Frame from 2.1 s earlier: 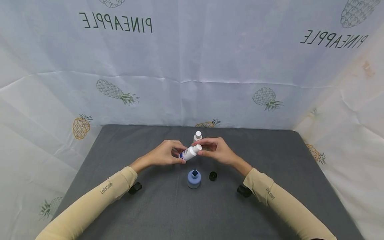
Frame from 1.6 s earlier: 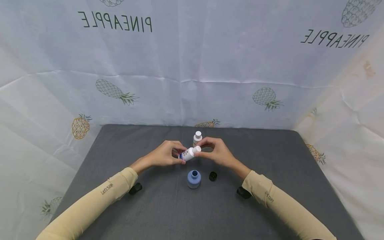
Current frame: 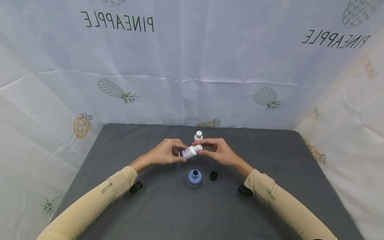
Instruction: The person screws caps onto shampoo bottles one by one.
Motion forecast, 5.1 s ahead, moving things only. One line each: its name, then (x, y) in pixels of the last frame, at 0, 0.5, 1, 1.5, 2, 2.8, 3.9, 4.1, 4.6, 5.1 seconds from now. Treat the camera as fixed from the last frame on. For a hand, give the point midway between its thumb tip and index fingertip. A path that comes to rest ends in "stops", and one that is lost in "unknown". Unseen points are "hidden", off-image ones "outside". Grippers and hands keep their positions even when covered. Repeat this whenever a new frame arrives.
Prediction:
white shampoo bottle: (188, 153) (189, 152) (190, 151) (189, 152) (189, 154) (191, 152) (194, 151) (195, 151) stops
left hand: (187, 157) (187, 157) (187, 156) (187, 157) (187, 158) (189, 157) (193, 155) (194, 156) (196, 156) (197, 158)
right hand: (196, 150) (196, 148) (197, 147) (196, 148) (196, 151) (198, 148) (200, 146) (201, 147) (203, 146) (209, 147)

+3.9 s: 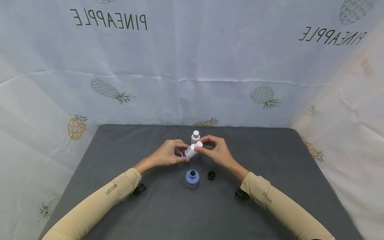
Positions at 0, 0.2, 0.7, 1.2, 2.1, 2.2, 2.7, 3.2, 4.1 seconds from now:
left hand: (190, 156) (191, 156) (193, 156) (194, 158) (195, 160) (195, 160) (189, 161) (188, 176) (194, 183)
right hand: (196, 147) (197, 147) (200, 146) (206, 147) (211, 150) (211, 150) (209, 153) (208, 156) (211, 174)

